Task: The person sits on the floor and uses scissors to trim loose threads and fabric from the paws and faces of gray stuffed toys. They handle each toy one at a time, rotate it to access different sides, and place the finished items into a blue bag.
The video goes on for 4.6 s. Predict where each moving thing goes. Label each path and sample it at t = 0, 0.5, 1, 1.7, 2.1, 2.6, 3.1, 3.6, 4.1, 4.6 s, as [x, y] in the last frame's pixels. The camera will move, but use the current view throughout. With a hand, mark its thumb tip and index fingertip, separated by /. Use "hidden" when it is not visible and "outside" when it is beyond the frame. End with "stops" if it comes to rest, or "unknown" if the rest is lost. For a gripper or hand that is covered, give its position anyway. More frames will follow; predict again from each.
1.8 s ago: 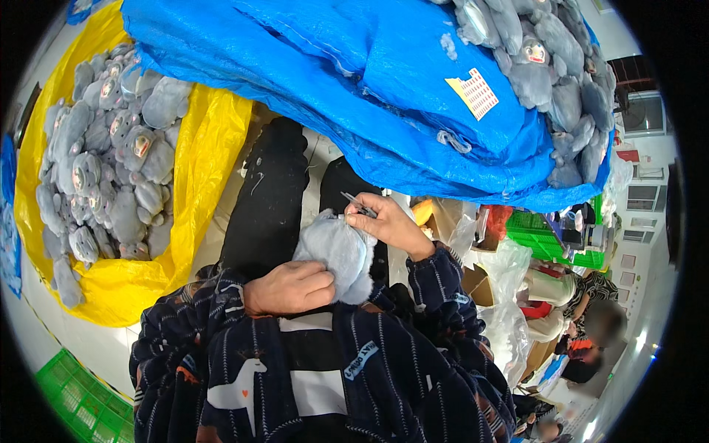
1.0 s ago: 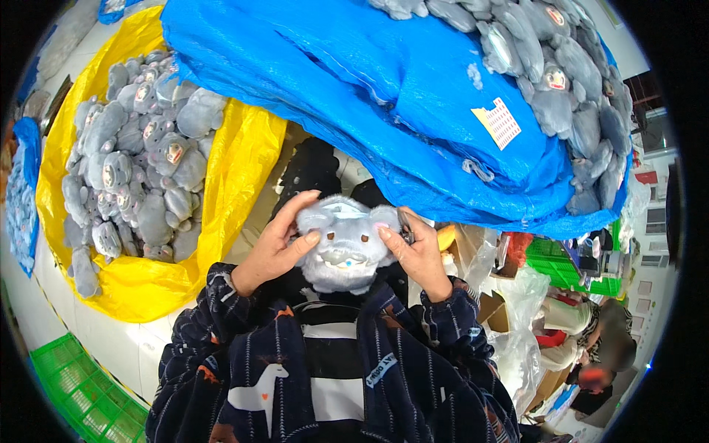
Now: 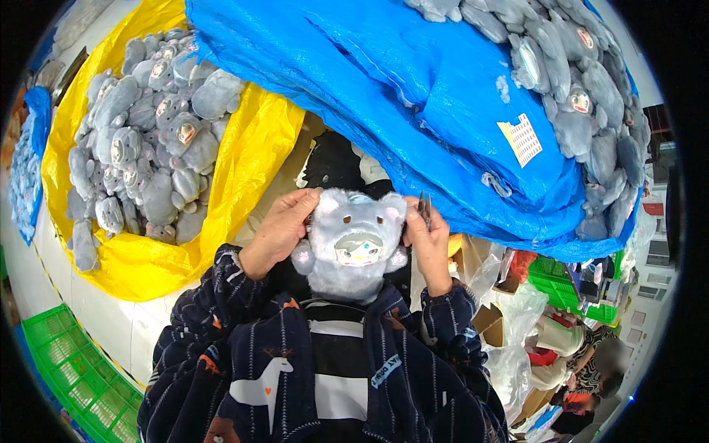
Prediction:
gray plush bear toy: [353, 244] [357, 240] [353, 237] [354, 231] [353, 231] [348, 228] [350, 223] stops
small metal thread scissors: [425, 209] [458, 211] [413, 258] [363, 260] [352, 239] [410, 241] [414, 258] [409, 258] stops
left hand: [317, 190]/[330, 197] [325, 198]/[331, 203] [279, 225]/[298, 231] [310, 254]/[314, 241] [309, 253]/[313, 242] [335, 268]/[343, 252] [382, 260]/[385, 246] [372, 269]/[393, 253] stops
right hand: [405, 211]/[403, 205] [445, 210]/[439, 217] [390, 256]/[402, 240] [353, 270]/[360, 240] [348, 251]/[362, 235] [395, 247]/[395, 250] [407, 265]/[416, 249] stops

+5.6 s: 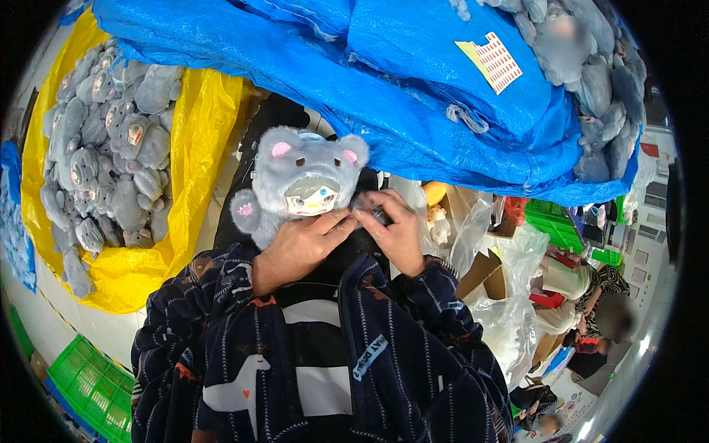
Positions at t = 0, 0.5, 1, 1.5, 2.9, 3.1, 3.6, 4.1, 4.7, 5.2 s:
gray plush bear toy: [305, 190] [308, 186] [345, 163] [368, 160] [330, 165] [309, 187] [304, 191] [68, 175] [100, 235] [100, 235]
small metal thread scissors: [374, 207] [400, 199] [386, 209] hidden [386, 231] [364, 183] [347, 188] [428, 13] outside outside
left hand: [334, 238]/[354, 220] [335, 249]/[346, 236] [285, 252]/[270, 235] [301, 220]/[306, 241] [254, 221]/[250, 200] [247, 228]/[249, 206] [250, 212]/[250, 190] [64, 254]/[48, 247] [249, 201]/[252, 191] [262, 197]/[266, 192]
right hand: [360, 212]/[369, 198] [391, 193]/[392, 184] [365, 207]/[372, 204] [428, 197]/[427, 189] [350, 234]/[346, 225] [336, 194]/[354, 153] [333, 197]/[340, 170] [397, 7]/[401, 5] outside outside

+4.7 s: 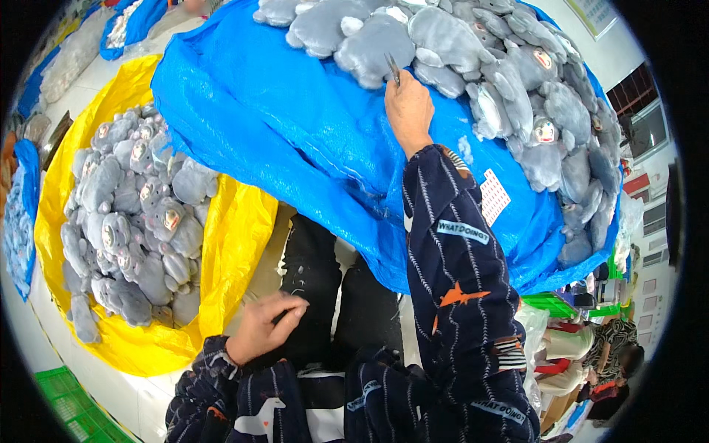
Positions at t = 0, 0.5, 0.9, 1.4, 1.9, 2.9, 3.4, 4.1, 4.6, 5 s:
gray plush bear toy: [374, 50] [375, 44] [413, 58] [327, 308] [350, 328] [347, 332] [348, 332] [352, 323] stops
small metal thread scissors: [393, 70] [357, 72] [394, 173] [428, 314] [402, 304] [386, 307] [372, 311] [413, 290] [415, 290] [358, 336]
left hand: [301, 313]/[303, 306] [310, 311]/[313, 306] [321, 305]/[327, 292] [325, 326]/[326, 292] [326, 310]/[333, 298] [326, 302]/[336, 300] [327, 297]/[336, 296] [301, 305]/[311, 294] [296, 308]/[303, 307] [326, 335]/[326, 325]
right hand: [388, 84]/[398, 80] [352, 79]/[371, 55] [424, 79]/[432, 77] [398, 322]/[401, 302] [378, 310]/[381, 294] [371, 304]/[375, 298] [372, 324]/[376, 301] [405, 297]/[396, 291] [399, 295]/[395, 291] [358, 347]/[364, 324]

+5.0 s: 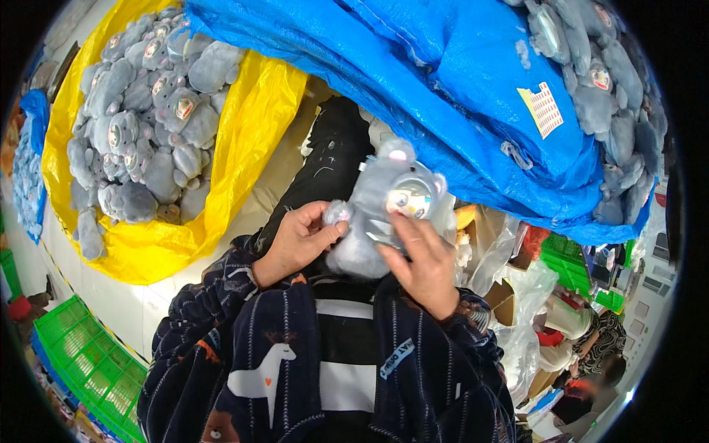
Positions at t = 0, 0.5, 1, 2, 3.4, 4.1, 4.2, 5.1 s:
gray plush bear toy: [385, 210] [390, 209] [389, 207] [384, 203] [383, 205] [385, 205] [388, 204] [369, 196]
small metal thread scissors: [384, 234] [378, 210] [356, 224] [363, 220] [345, 230] [358, 229] [373, 227] [410, 225]
left hand: [345, 229]/[346, 218] [350, 229]/[350, 228] [344, 227]/[347, 226] [335, 230]/[344, 229] [330, 234]/[338, 223] [327, 230]/[336, 221] [328, 230]/[336, 222] [379, 255]/[389, 244]
right hand: [382, 248]/[394, 218] [378, 221]/[393, 198] [363, 241]/[370, 215] [352, 227]/[357, 211] [348, 241]/[352, 227] [350, 235]/[358, 220] [363, 230]/[370, 218] [401, 229]/[406, 227]

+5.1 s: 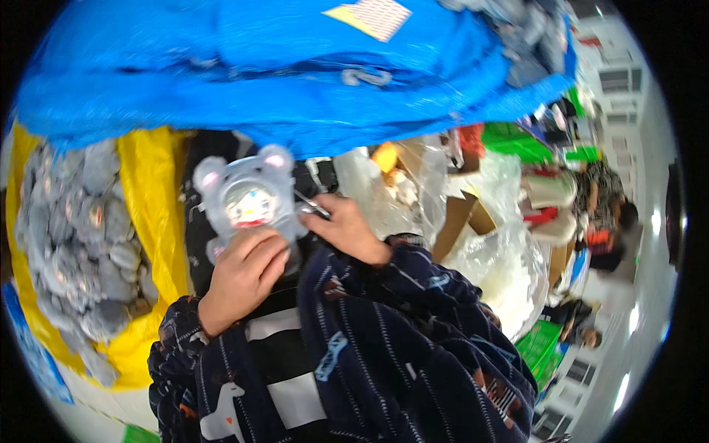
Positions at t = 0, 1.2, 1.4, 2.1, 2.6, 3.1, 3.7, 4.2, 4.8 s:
gray plush bear toy: [250, 207] [247, 192] [246, 187] [237, 180] [254, 203] [258, 207] [257, 202] [257, 199] [272, 190]
small metal thread scissors: [311, 206] [293, 200] [300, 191] [281, 196] [332, 190] [327, 218] [327, 211] [328, 207] [354, 195]
left hand: [284, 256]/[284, 243] [279, 224]/[273, 200] [276, 219]/[271, 195] [264, 212]/[259, 192] [300, 223]/[287, 205] [306, 221]/[297, 206] [299, 211]/[294, 210] [299, 211]/[294, 210] [317, 208]/[309, 199]
right hand: [303, 216]/[310, 210] [296, 216]/[293, 202] [300, 209]/[295, 200] [287, 212]/[284, 200] [328, 208]/[320, 203] [325, 226]/[332, 205] [326, 225]/[331, 203] [326, 220]/[331, 200] [341, 200]/[343, 184]

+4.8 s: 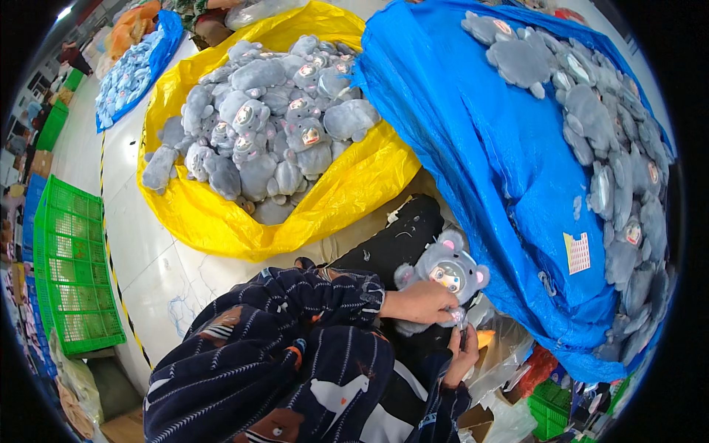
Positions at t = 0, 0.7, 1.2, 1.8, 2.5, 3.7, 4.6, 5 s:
small metal thread scissors: [463, 336] [467, 328] [466, 326] [469, 326] [473, 326] [491, 333] [467, 347] [444, 333]
left hand: [449, 319]/[449, 310] [451, 317]/[452, 310] [449, 321]/[451, 309] [449, 323]/[445, 312] [439, 323]/[442, 310] [440, 319]/[443, 305] [409, 313]/[411, 305] [411, 290]/[408, 275]
right hand: [455, 331]/[464, 324] [459, 325]/[468, 319] [461, 321]/[464, 316] [492, 328]/[479, 336] [465, 319]/[455, 325] [490, 326]/[476, 338] [453, 336]/[455, 333] [428, 327]/[431, 319]

